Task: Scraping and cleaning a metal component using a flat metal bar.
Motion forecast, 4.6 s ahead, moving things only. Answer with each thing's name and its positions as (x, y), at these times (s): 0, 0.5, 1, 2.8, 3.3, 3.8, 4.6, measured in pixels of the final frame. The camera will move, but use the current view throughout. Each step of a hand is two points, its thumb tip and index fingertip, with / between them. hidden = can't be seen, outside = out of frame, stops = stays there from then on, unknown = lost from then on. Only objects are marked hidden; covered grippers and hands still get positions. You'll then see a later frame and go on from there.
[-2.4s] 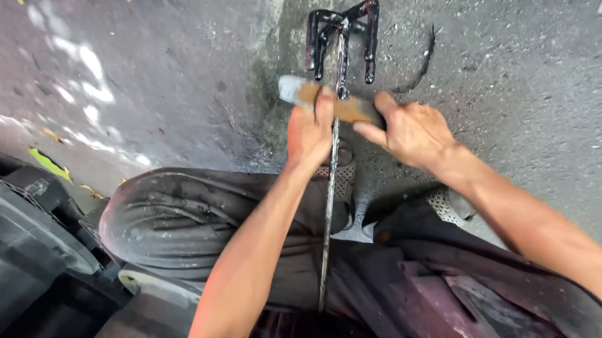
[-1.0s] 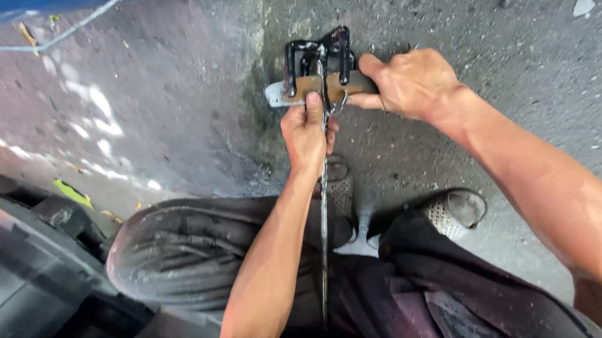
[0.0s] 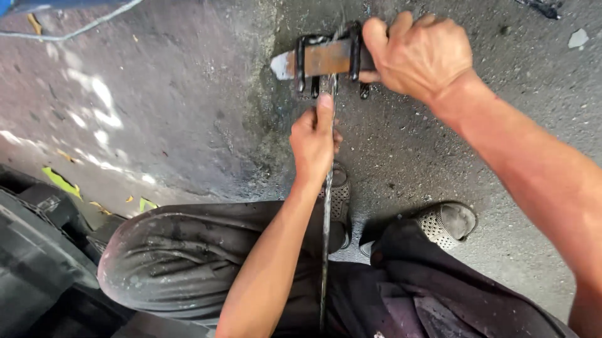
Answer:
rusty flat metal bar: (327, 58) (376, 147) (407, 153) (324, 182) (327, 182) (327, 198) (385, 183)
metal mixing rod with black prongs: (329, 174) (328, 169) (328, 169) (334, 159) (334, 167) (331, 188) (382, 170)
peeled strip of dried paint: hidden (329, 25) (362, 12) (436, 67) (436, 67) (436, 67) hidden
left hand: (328, 98)/(333, 127) (314, 66)/(304, 57) (360, 18)/(354, 14) (319, 181)/(317, 207) (322, 177)/(324, 172) (325, 163)/(333, 176) (360, 236)/(369, 226)
right hand: (361, 77)/(402, 42) (396, 176)/(419, 169) (424, 181)/(443, 181) (348, 203)/(368, 181) (347, 189)/(370, 173) (351, 188)/(376, 175) (407, 217)/(428, 210)

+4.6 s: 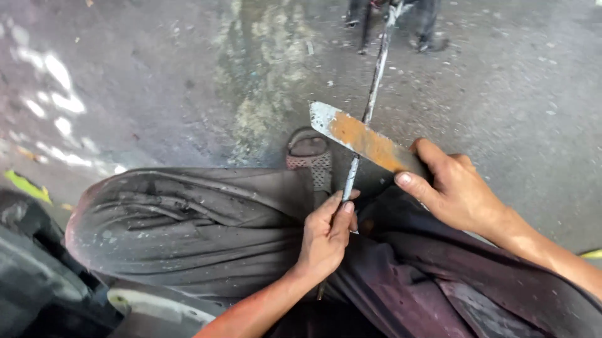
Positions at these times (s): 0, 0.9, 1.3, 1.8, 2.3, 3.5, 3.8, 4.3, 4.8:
rusty flat metal bar: (369, 144) (356, 184) (356, 169) (354, 150) (354, 141) (348, 154) (354, 156) (332, 193) (322, 139)
metal mixing rod with black prongs: (364, 131) (371, 140) (364, 136) (363, 125) (351, 148) (340, 177) (356, 152) (333, 143) (331, 136)
left hand: (349, 207)/(357, 195) (362, 176)/(362, 176) (358, 160)/(357, 158) (356, 149)/(353, 137) (351, 146)/(345, 160) (355, 137)/(347, 142) (364, 151)/(352, 146) (327, 190)/(334, 200) (316, 128)/(324, 137)
right hand: (398, 177)/(419, 166) (377, 203)/(393, 180) (378, 187)/(390, 166) (383, 169)/(397, 147) (384, 179)/(394, 166) (377, 165)/(385, 159) (374, 173)/(377, 157) (369, 205)/(376, 176) (354, 161)/(378, 140)

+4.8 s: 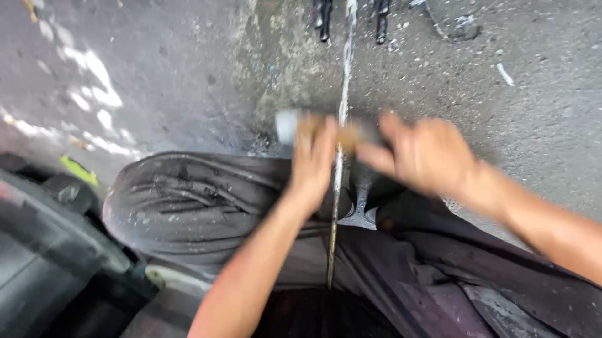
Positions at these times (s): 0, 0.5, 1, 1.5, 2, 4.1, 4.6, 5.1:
rusty flat metal bar: (331, 133) (333, 136) (403, 108) (383, 165) (363, 172) (364, 143) (377, 126) (338, 171)
metal mixing rod with black prongs: (341, 131) (343, 123) (349, 129) (369, 125) (370, 129) (375, 131) (366, 136) (338, 118)
left hand: (325, 122)/(334, 131) (324, 122)/(326, 135) (341, 191)/(349, 195) (352, 181)/(362, 190) (343, 186)/(346, 201) (356, 103)/(358, 113) (376, 108)/(359, 126) (321, 156)/(335, 169)
right hand: (361, 157)/(388, 137) (364, 145)/(394, 134) (427, 157)/(415, 164) (410, 193)/(434, 178) (391, 194)/(418, 169) (389, 154)/(414, 148) (387, 152)/(399, 145) (367, 185)/(383, 156)

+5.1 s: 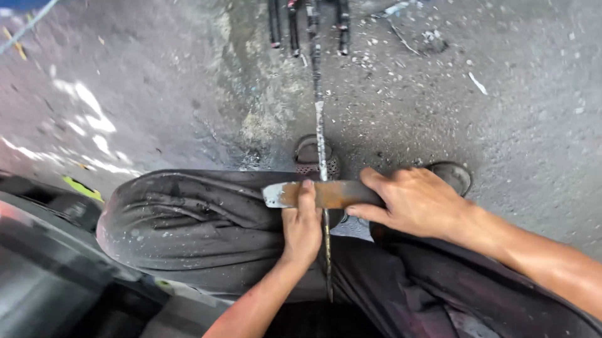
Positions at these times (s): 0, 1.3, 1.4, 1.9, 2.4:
rusty flat metal bar: (323, 194) (305, 107) (312, 134) (326, 163) (307, 134)
metal mixing rod with black prongs: (321, 141) (323, 131) (327, 154) (335, 134) (330, 163)
left hand: (306, 180)/(322, 190) (303, 142)/(318, 138) (298, 121)/(315, 127) (310, 139)/(322, 140) (298, 117)/(310, 135)
right hand: (350, 211)/(366, 178) (330, 169)/(348, 144) (321, 145)/(359, 129) (328, 184)/(371, 157) (317, 147)/(357, 126)

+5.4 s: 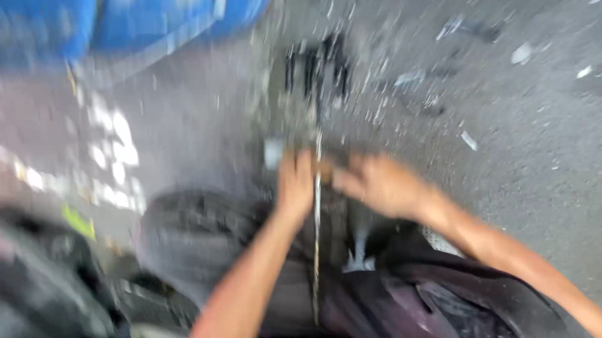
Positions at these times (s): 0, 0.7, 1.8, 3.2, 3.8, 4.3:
rusty flat metal bar: (317, 165) (315, 189) (309, 193) (302, 173) (302, 141) (296, 147)
metal mixing rod with black prongs: (318, 178) (324, 154) (305, 150) (308, 154) (313, 156) (308, 161)
left hand: (308, 139)/(306, 134) (301, 174)/(314, 184) (301, 181)/(299, 200) (303, 186)/(307, 193) (296, 145)/(301, 156) (287, 135)/(299, 143)
right hand: (340, 149)/(358, 137) (335, 204)/(356, 182) (333, 206)/(339, 194) (329, 203)/(342, 189) (326, 165)/(341, 148) (325, 165)/(340, 150)

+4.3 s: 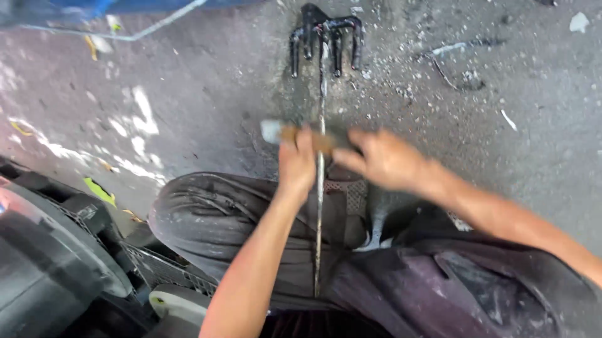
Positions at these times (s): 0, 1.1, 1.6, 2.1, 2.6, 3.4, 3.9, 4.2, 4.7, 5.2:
rusty flat metal bar: (310, 140) (499, 117) (426, 152) (410, 158) (411, 138) (433, 110) (436, 103) (433, 100) (437, 92) (436, 83)
metal mixing rod with black prongs: (322, 155) (366, 170) (391, 181) (412, 175) (400, 186) (410, 175) (407, 176) (409, 173) (417, 167) (419, 162)
left hand: (302, 127)/(313, 135) (373, 173)/(378, 168) (394, 183)/(398, 194) (414, 150)/(416, 168) (422, 121)/(418, 132) (436, 107)/(427, 128) (434, 101)/(433, 112) (429, 101)/(432, 125) (437, 91)/(437, 113) (432, 89)/(435, 112)
right hand: (339, 161)/(355, 146) (501, 153)/(469, 161) (447, 184)/(466, 182) (433, 183)/(456, 180) (442, 154)/(455, 148) (455, 131)/(473, 124) (454, 124)/(471, 118) (457, 117)/(479, 108) (461, 111)/(476, 90) (464, 102)/(483, 77)

